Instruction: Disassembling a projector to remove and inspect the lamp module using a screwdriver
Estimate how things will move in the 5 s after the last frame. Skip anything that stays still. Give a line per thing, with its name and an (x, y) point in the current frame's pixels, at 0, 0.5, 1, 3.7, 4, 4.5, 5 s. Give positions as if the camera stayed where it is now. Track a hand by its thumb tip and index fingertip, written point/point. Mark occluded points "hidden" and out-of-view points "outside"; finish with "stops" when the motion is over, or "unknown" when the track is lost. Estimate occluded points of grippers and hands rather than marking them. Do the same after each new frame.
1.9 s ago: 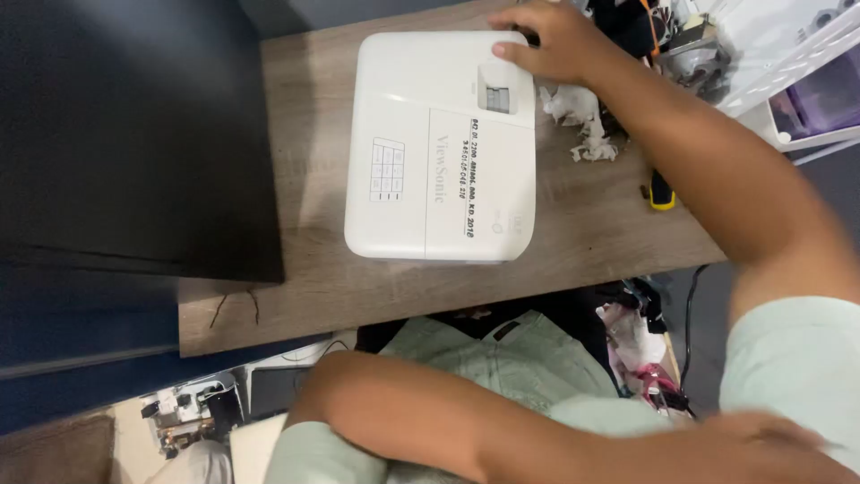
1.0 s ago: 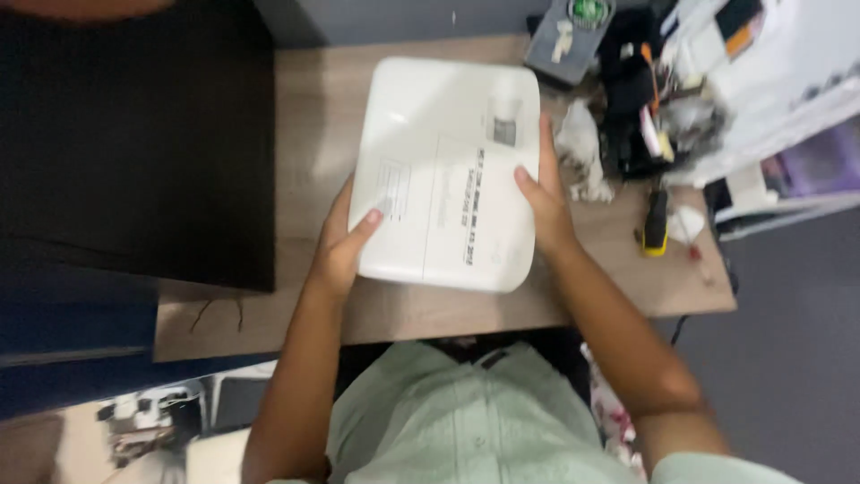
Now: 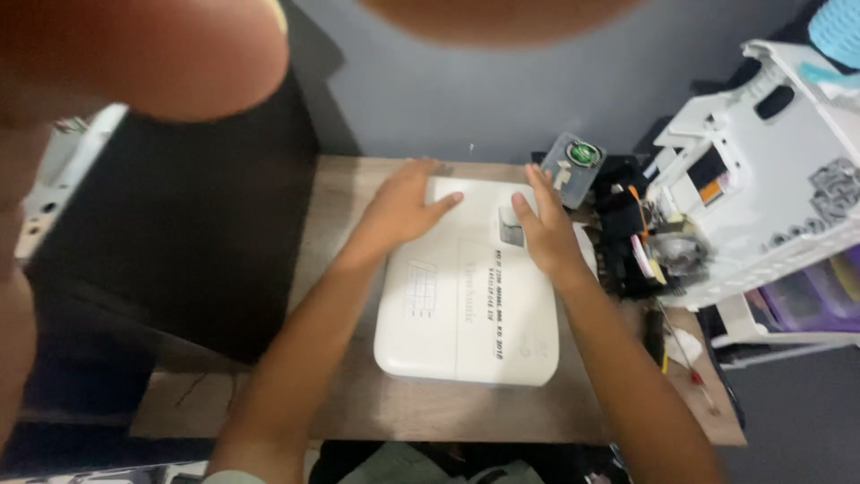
left hand: (463, 195)/(443, 163) (458, 197)/(441, 171) (459, 196)/(442, 173) (452, 197)/(434, 169) (456, 202)/(438, 170) (442, 187)/(445, 180) (443, 186)/(448, 180)
right hand: (513, 197)/(526, 166) (498, 194)/(515, 172) (487, 200)/(503, 181) (655, 384)/(643, 375) (600, 306)/(594, 298) (495, 187)/(501, 170) (479, 202)/(486, 186)

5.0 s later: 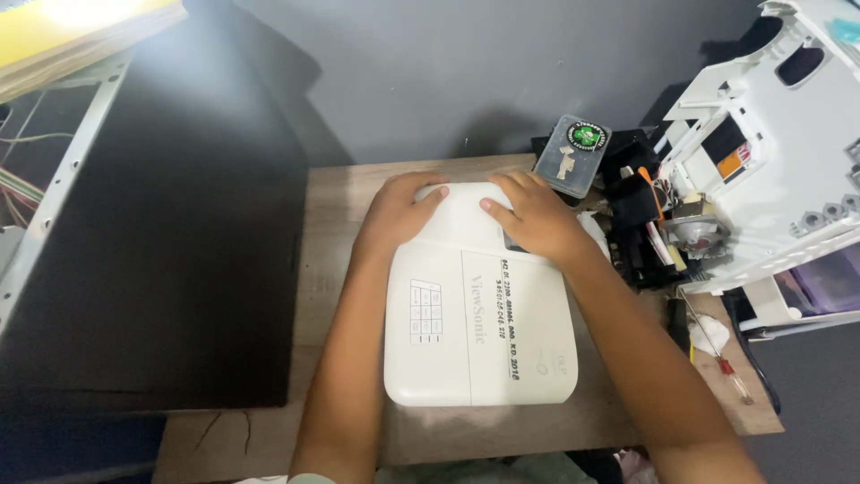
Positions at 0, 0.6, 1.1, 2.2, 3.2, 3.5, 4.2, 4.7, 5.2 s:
white ViewSonic projector: (480, 296) (482, 301) (481, 277) (484, 286) (460, 283) (455, 284) (451, 279) (460, 268) (463, 268)
white lamp cover with black writing: (519, 327) (524, 331) (521, 310) (522, 317) (496, 287) (492, 285) (496, 260) (498, 225) (499, 228)
left hand: (443, 189)/(448, 180) (396, 207)/(414, 189) (399, 197)/(421, 179) (448, 136)/(428, 143) (412, 220)/(375, 196) (391, 228)/(353, 213) (359, 248)/(353, 227) (368, 292)/(345, 274) (478, 307)/(421, 249)
right hand: (484, 202)/(490, 182) (516, 206)/(508, 187) (520, 191)/(514, 171) (508, 157)/(526, 164) (539, 368)/(500, 300) (547, 349)/(503, 294) (545, 267)/(572, 238) (525, 220)/(531, 188) (508, 233)/(518, 223)

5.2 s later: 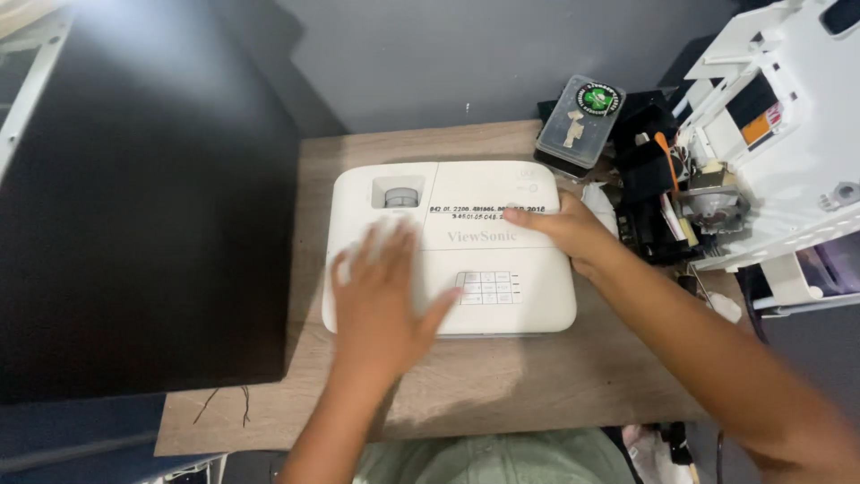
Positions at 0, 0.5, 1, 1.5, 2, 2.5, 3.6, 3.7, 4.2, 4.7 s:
left hand: (459, 292)/(402, 231) (510, 314)/(438, 229) (513, 318)/(444, 226) (506, 306)/(427, 223) (494, 296)/(421, 214) (453, 208)/(422, 211) (442, 193)/(440, 179) (434, 199)/(434, 183) (473, 263)/(465, 162) (499, 236)/(482, 155)
right hand: (495, 213)/(509, 202) (493, 209)/(516, 202) (509, 208)/(551, 205) (518, 214)/(559, 222) (494, 202)/(528, 194) (515, 201)/(542, 191) (531, 260)/(535, 161) (531, 260)/(537, 161) (537, 239)/(551, 149) (555, 198)/(553, 186)

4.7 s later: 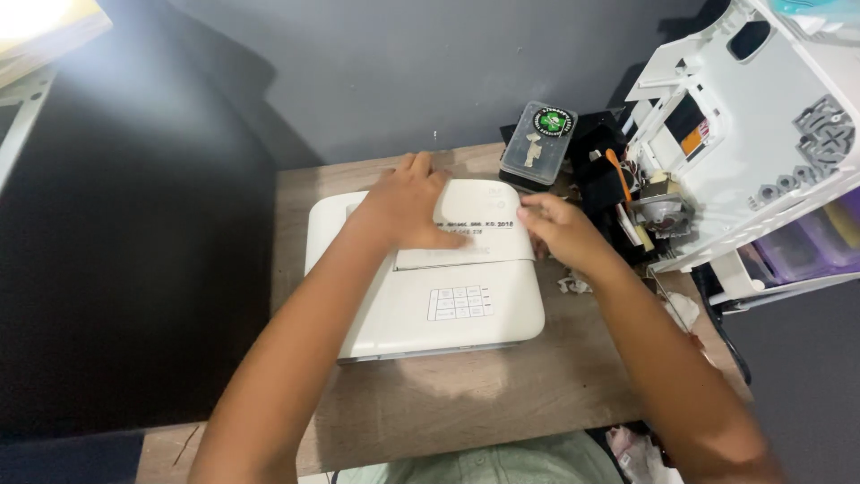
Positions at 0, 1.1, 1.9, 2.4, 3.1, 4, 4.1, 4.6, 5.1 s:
long red-handled screwdriver: hidden (685, 324) (685, 324) (685, 324) (685, 324) (683, 325) (684, 328) (708, 338) (590, 238)
left hand: (470, 253)/(450, 179) (461, 268)/(458, 181) (469, 265)/(471, 165) (457, 279)/(447, 187) (470, 280)/(450, 187) (465, 274)/(453, 179) (478, 292)/(459, 176) (394, 337)/(314, 277) (304, 347)/(292, 322)
right hand: (521, 214)/(520, 203) (522, 203)/(518, 202) (502, 275)/(491, 173) (498, 277)/(476, 187) (525, 212)/(518, 194) (687, 345)/(706, 330) (694, 354)/(706, 348) (733, 384)/(735, 374) (616, 287)/(603, 270)

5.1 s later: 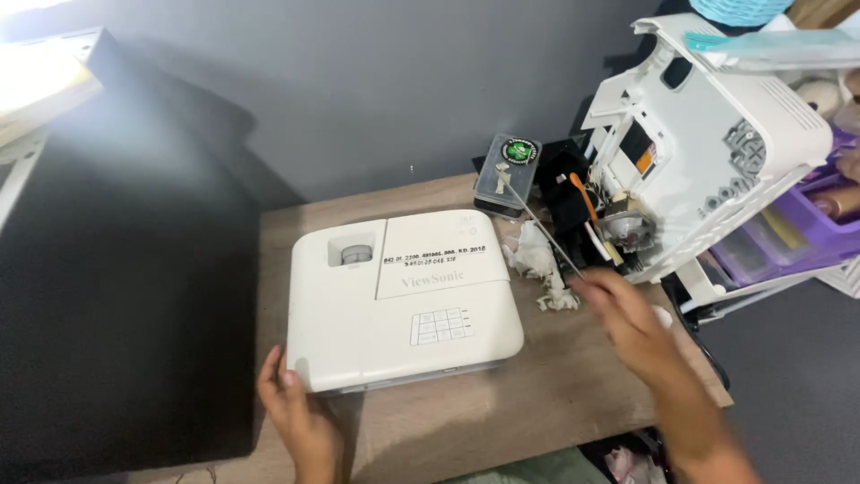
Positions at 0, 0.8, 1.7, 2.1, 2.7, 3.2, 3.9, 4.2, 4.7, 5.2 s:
white ViewSonic projector: (404, 300) (396, 271) (384, 254) stops
long red-handled screwdriver: (559, 250) (557, 198) (586, 323) (561, 333) (564, 331) (560, 332) (557, 338) (575, 334) (573, 335) (569, 339)
left hand: (290, 373)/(278, 350) (276, 265)/(282, 257) (453, 308)/(419, 221) (482, 299)/(448, 210) (480, 297)/(448, 210) (479, 296)/(447, 210) (481, 295)/(447, 208) (486, 289)/(437, 203) (480, 305)/(440, 206) (475, 300)/(442, 208)
right hand: (586, 294)/(574, 279) (502, 228)/(494, 217) (610, 357)/(598, 349) (600, 375)/(589, 357) (604, 372)/(592, 355) (600, 370)/(588, 353) (589, 379)/(581, 357) (615, 349)/(605, 365) (606, 363)/(618, 377) (606, 372)/(621, 397)

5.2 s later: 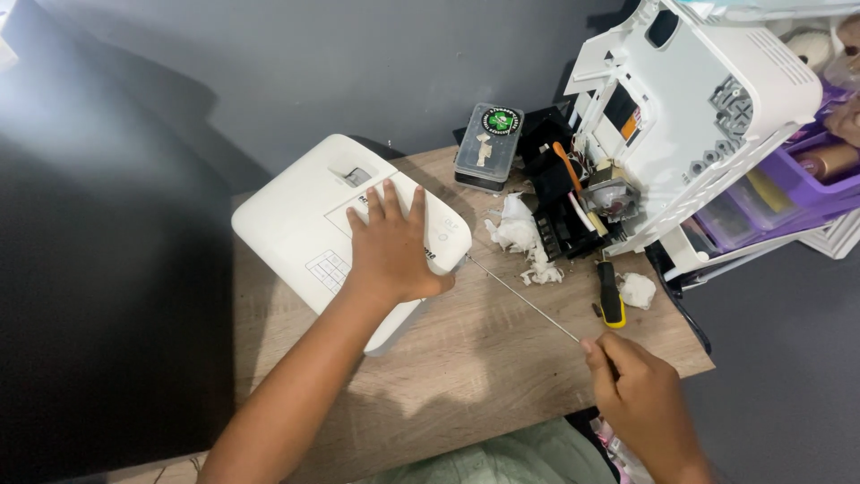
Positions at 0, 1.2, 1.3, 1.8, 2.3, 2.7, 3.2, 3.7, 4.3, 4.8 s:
left hand: (454, 282)/(417, 187) (456, 281)/(473, 238) (455, 280)/(473, 239) (458, 251)/(372, 185) (435, 186)/(355, 181) (404, 163)/(369, 191) (405, 159)/(376, 195) (401, 159)/(386, 184) (462, 287)/(431, 178) (460, 277)/(427, 197)
right hand: (588, 349)/(604, 375) (573, 357)/(593, 365) (569, 356)/(594, 353) (574, 351)/(588, 358) (578, 347)/(590, 368) (571, 351)/(584, 371) (569, 348)/(579, 371) (569, 360)/(591, 355) stops

